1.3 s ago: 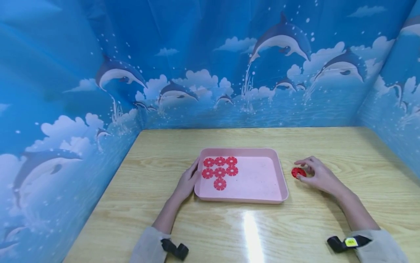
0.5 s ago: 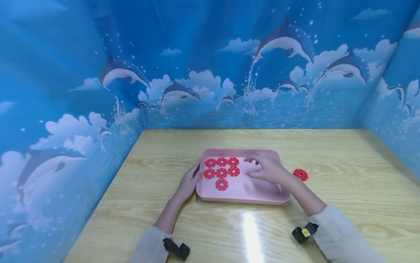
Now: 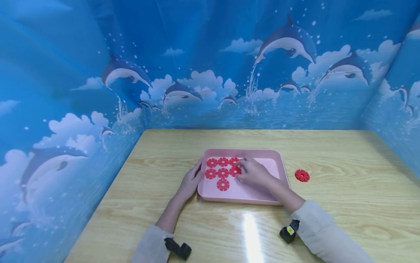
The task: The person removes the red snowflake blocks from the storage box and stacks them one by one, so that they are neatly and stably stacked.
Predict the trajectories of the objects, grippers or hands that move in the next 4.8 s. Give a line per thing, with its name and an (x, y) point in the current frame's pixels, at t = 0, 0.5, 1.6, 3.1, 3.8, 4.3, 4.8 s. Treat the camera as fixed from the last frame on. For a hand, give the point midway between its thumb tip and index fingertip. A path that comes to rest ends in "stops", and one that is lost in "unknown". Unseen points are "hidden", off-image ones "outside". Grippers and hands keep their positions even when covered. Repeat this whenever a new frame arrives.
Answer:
red snowflake block: (235, 172) (235, 171) (243, 168) (300, 163) (307, 170) (306, 174) (304, 174)
right hand: (234, 173) (233, 172) (240, 169) (299, 164) (305, 170) (304, 174) (303, 174)

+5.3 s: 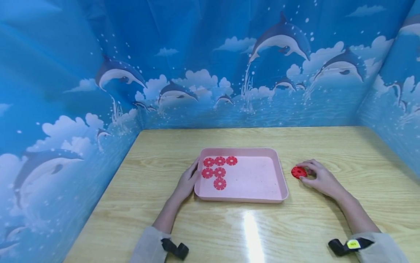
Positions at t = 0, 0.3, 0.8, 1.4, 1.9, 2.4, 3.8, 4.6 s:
red snowflake block: (220, 183) (220, 183) (220, 183) (220, 183) (220, 183) (220, 183) (221, 184) (233, 177)
right hand: (298, 172) (297, 172) (297, 172) (297, 169) (261, 171) (225, 177) (218, 186) (231, 179)

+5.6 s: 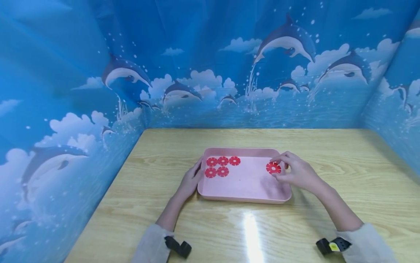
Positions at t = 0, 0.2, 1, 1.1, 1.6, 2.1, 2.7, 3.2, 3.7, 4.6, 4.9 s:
red snowflake block: (274, 168) (282, 167) (300, 168) (302, 169) (303, 171) stops
right hand: (273, 170) (280, 169) (298, 168) (299, 169) (302, 171) stops

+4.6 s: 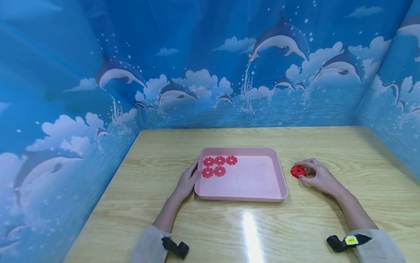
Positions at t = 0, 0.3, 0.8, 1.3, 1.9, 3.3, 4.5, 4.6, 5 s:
red snowflake block: (231, 160) (231, 160) (231, 160) (231, 160) (231, 160) (231, 160) (235, 160) (237, 160) (248, 161)
right hand: (297, 170) (297, 170) (297, 170) (297, 170) (280, 164) (230, 160) (232, 160) (233, 161) (246, 162)

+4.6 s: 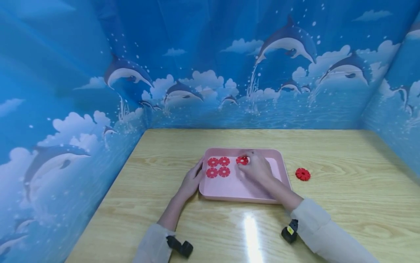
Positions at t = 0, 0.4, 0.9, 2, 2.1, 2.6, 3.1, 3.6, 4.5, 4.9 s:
red snowflake block: (242, 161) (253, 162) (270, 164) (307, 165) (307, 167) (307, 172) stops
right hand: (238, 161) (251, 163) (268, 166) (304, 165) (304, 167) (305, 172) stops

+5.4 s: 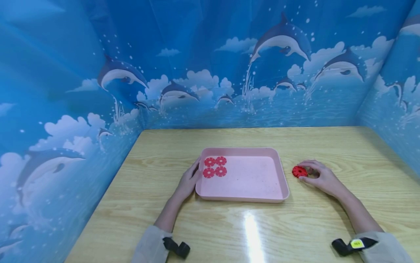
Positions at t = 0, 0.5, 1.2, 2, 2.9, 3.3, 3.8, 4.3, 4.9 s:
red snowflake block: (220, 172) (220, 172) (220, 172) (220, 172) (221, 172) (221, 172) (222, 172) (231, 167) (256, 164)
right hand: (299, 171) (299, 171) (290, 166) (231, 165) (220, 173) (220, 173) (222, 174) (231, 169) (256, 166)

